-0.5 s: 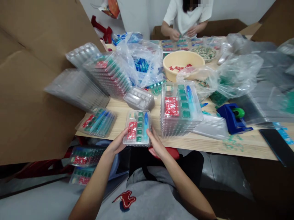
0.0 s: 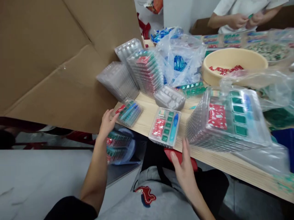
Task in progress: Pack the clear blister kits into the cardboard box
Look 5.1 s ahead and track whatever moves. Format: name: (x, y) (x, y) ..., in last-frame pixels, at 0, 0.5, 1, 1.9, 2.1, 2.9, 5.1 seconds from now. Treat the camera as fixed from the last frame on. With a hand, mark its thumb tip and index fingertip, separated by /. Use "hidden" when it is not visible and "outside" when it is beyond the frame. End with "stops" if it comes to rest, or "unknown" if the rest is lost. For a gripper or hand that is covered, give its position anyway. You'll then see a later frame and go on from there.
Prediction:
short stack of clear blister kits: (165, 128) (165, 128) (165, 128) (165, 128) (165, 128) (163, 128) (155, 125)
clear blister kit with blue pen: (127, 112) (126, 110) (120, 108) (159, 124) (165, 126) (163, 126) (152, 122)
left hand: (119, 113)/(117, 110) (119, 110)/(117, 111) (114, 111)/(114, 105) (148, 127)/(143, 115) (155, 128)/(148, 116) (156, 116)/(158, 117) (150, 125)/(152, 126)
right hand: (173, 151)/(182, 137) (145, 162)/(139, 155) (135, 162)/(131, 152) (162, 156)/(167, 136) (166, 152)/(173, 135) (181, 131)/(172, 126) (169, 132)/(168, 130)

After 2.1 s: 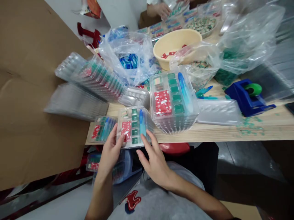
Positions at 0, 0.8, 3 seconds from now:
left hand: (124, 134)/(117, 124) (120, 122)/(129, 120) (125, 131)/(128, 131)
right hand: (139, 152)/(139, 133) (149, 125)/(145, 122) (148, 129)/(147, 126)

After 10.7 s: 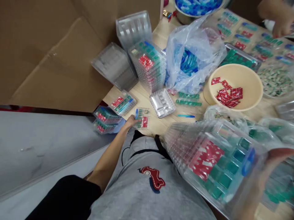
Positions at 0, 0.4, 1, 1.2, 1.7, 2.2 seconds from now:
short stack of clear blister kits: hidden (205, 167) (234, 197) (223, 191) (215, 188) (182, 146)
clear blister kit with blue pen: hidden (137, 113) (238, 185) (227, 179) (216, 180) (180, 142)

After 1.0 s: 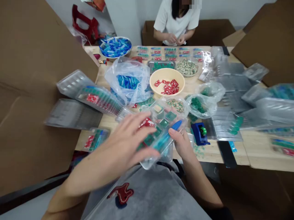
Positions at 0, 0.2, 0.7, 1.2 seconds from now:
short stack of clear blister kits: (161, 139) (157, 141) (151, 142) (143, 135)
clear blister kit with blue pen: (158, 131) (154, 133) (149, 138) (139, 134)
left hand: (155, 143)/(155, 122) (142, 126)/(143, 110) (154, 141)/(148, 122) (149, 129)/(134, 112)
right hand: (168, 128)/(164, 109) (170, 124)/(167, 110) (165, 119)/(162, 106) (174, 127)/(168, 127)

